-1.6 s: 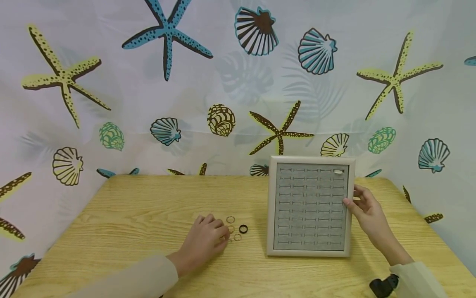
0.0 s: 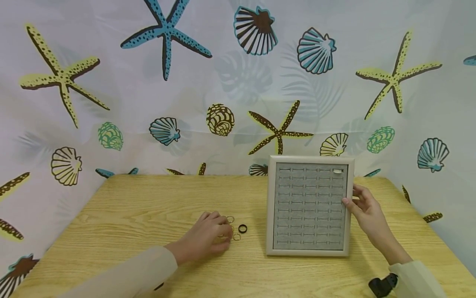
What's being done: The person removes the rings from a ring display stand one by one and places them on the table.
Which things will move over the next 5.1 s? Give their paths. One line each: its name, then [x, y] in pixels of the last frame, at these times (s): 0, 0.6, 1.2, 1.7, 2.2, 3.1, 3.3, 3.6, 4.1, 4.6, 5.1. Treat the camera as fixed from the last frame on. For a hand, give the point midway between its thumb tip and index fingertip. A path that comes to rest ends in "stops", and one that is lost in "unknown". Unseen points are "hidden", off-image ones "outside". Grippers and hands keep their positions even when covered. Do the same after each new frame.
left hand: [220, 232] [239, 213] [268, 197] [293, 185] [309, 175] [315, 169] stops

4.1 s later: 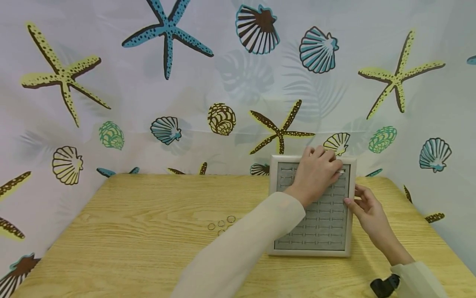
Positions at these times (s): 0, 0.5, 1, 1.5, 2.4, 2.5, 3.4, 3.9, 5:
wide silver ring: [341, 171] [341, 172] [342, 172] [342, 174] [313, 186] [307, 190] [258, 219] [248, 239] [247, 245]
left hand: [319, 167] [318, 167] [318, 167] [318, 169] [293, 186] [288, 190] [245, 217] [237, 235] [235, 239]

